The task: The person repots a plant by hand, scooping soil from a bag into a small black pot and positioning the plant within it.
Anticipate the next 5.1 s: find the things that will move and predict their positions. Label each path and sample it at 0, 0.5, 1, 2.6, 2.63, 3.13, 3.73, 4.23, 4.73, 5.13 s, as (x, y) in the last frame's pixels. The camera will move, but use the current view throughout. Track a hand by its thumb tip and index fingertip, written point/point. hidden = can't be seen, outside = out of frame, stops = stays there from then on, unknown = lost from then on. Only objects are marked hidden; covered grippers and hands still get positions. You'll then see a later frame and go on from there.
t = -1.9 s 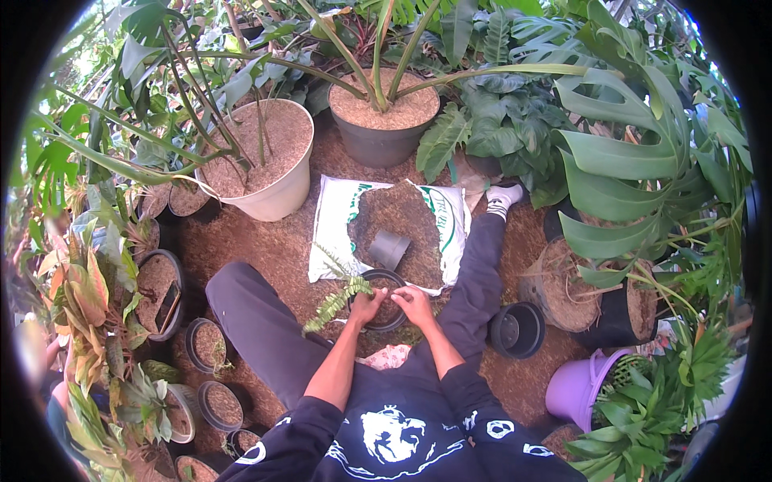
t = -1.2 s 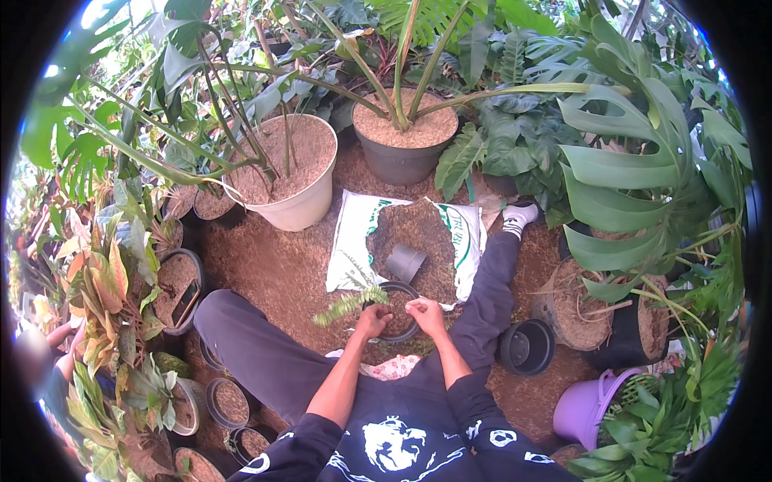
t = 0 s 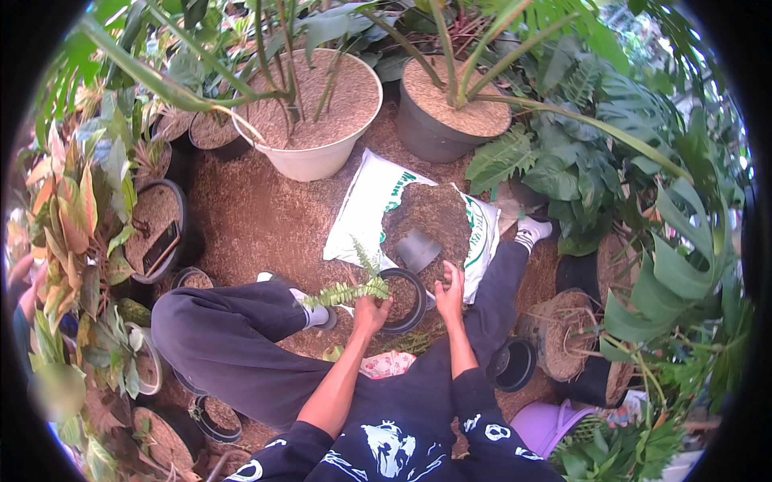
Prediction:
fern plant: (362, 289) (375, 293) (375, 291) (371, 301) (370, 301) (359, 296) (362, 295) stops
small dark gray plastic scoop pot: (417, 251) (420, 247) (441, 208) (426, 299) (427, 299) (428, 298) (425, 298) (426, 298) (434, 296) (435, 294)
right hand: (439, 284)/(445, 263) (443, 258)/(440, 236) (444, 232)/(448, 198) (431, 318)/(455, 295) (430, 319)/(454, 296) (421, 322)/(445, 299) (419, 323)/(440, 303) (421, 321)/(445, 305) (429, 316)/(447, 307) (449, 307)/(464, 301)

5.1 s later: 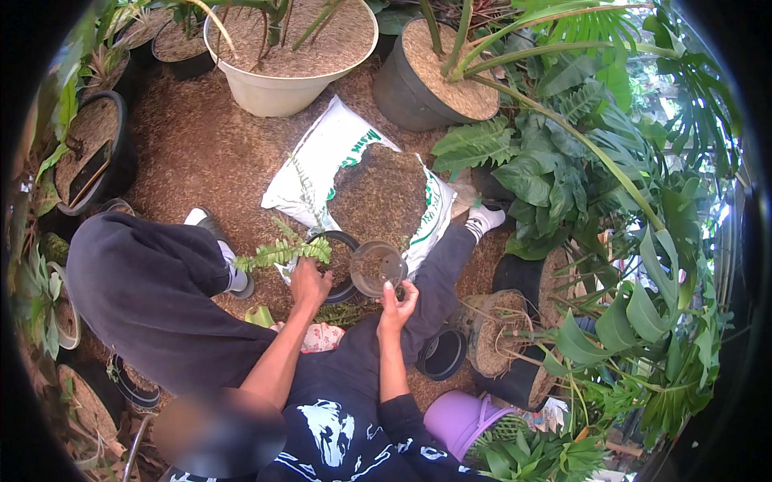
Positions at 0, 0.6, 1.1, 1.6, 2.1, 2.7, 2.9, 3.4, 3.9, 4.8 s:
fern plant: (299, 249) (307, 249) (319, 254) (312, 249) (299, 246) (286, 244) (287, 244) (288, 247) (292, 244) (301, 239)
small dark gray plastic scoop pot: (378, 269) (410, 186) (379, 213) (382, 207) (378, 272) (378, 261) (352, 261) (363, 259) (376, 257) (370, 259)
left hand: (330, 276)/(318, 267) (337, 274)/(321, 262) (348, 276)/(334, 266) (339, 265)/(334, 265) (331, 261)/(323, 266) (323, 262)/(318, 261) (321, 266)/(315, 264) (324, 264)/(321, 260) (328, 259)/(320, 260) (335, 258)/(327, 263)
right hand: (389, 285)/(404, 282) (393, 198)/(426, 188) (365, 234)/(387, 212) (382, 222)/(397, 222) (358, 289)/(391, 277) (356, 284)/(389, 267) (339, 288)/(367, 260) (348, 282)/(387, 259) (350, 283)/(393, 261) (353, 282)/(397, 259)

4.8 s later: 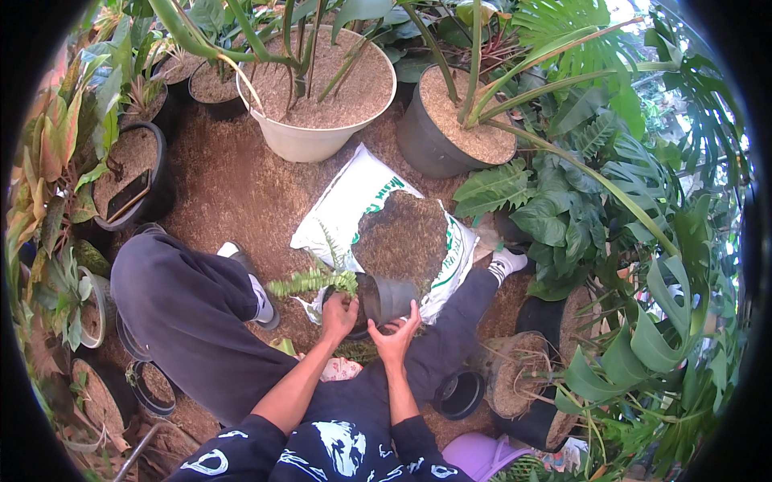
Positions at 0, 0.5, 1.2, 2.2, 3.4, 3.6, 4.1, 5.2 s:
fern plant: (326, 278) (325, 282) (320, 288) (331, 285) (340, 283) (343, 285) (344, 290) (343, 295)
small dark gray plastic scoop pot: (390, 299) (403, 298) (393, 296) (387, 297) (398, 242) (392, 243) (408, 218) (406, 240)
right hand: (373, 321)/(415, 300) (381, 323)/(426, 308) (371, 317)/(415, 301) (369, 320)/(407, 299) (389, 262)/(410, 228) (386, 267)/(402, 230) (394, 239)/(419, 208) (392, 261)/(415, 229)

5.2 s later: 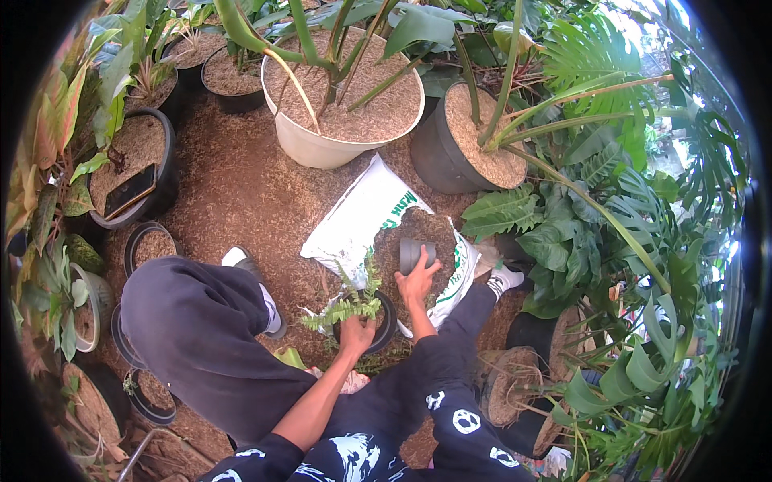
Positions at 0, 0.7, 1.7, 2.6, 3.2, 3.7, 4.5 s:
fern plant: (352, 307) (350, 309) (351, 310) (364, 327) (336, 314) (337, 328) (351, 340)
small dark gray plastic scoop pot: (416, 255) (447, 257) (419, 276) (423, 279) (421, 280) (415, 275) (414, 275)
left hand: (372, 318)/(368, 321) (369, 319)/(365, 325) (375, 317)/(371, 319) (375, 332)/(371, 322) (370, 321)/(360, 315) (375, 326)/(364, 316) (384, 333)/(372, 321)
right hand: (400, 275)/(426, 246) (433, 277)/(458, 250) (403, 288)/(436, 275) (408, 288)/(440, 278) (402, 287)/(431, 285) (398, 280)/(428, 280) (396, 280)/(428, 280)

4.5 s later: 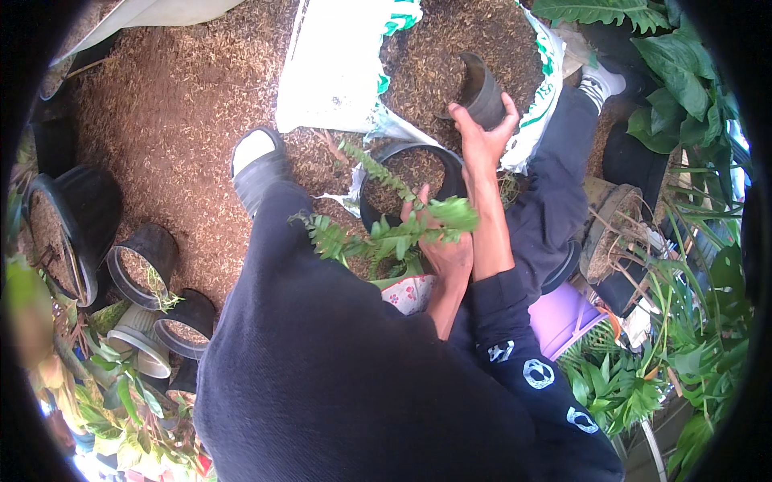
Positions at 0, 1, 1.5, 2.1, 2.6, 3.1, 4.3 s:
fern plant: (404, 229) (413, 144) (375, 180) (327, 157) (334, 144) stops
small dark gray plastic scoop pot: (480, 93) (493, 96) (517, 119) (468, 201) (477, 198) (485, 203) (481, 194)
left hand: (452, 204)/(428, 189) (467, 212)/(448, 194) (425, 190)/(417, 185) (392, 177)/(392, 168) (395, 172)/(394, 162) (389, 176)/(391, 167) (407, 185)/(387, 163)
right hand: (452, 107)/(502, 96) (476, 110)/(512, 107) (519, 151)/(535, 139) (458, 232)/(504, 195) (450, 229)/(501, 195) (459, 231)/(512, 206) (462, 219)/(522, 196)

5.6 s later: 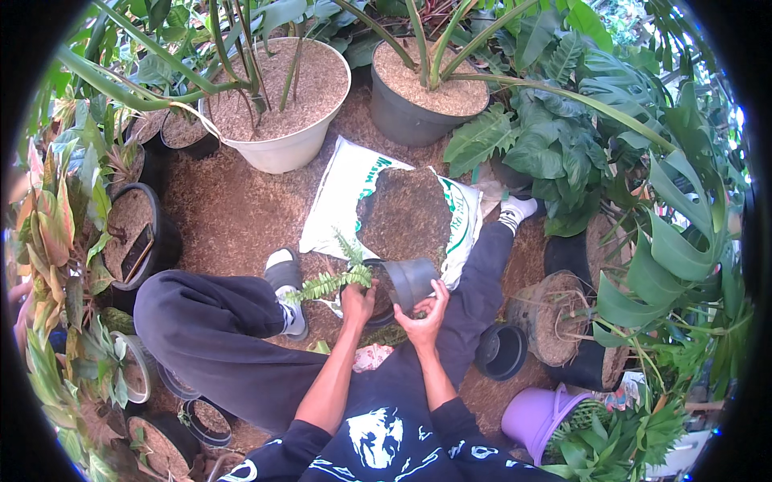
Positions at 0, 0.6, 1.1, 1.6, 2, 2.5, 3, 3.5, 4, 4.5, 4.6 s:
right hand: (397, 308)/(432, 280) (393, 307)/(428, 278) (390, 310)/(421, 276) (405, 295)/(433, 274) (416, 287)/(436, 274) (415, 288)/(434, 274) (413, 291)/(435, 277) (404, 300)/(436, 280) stops

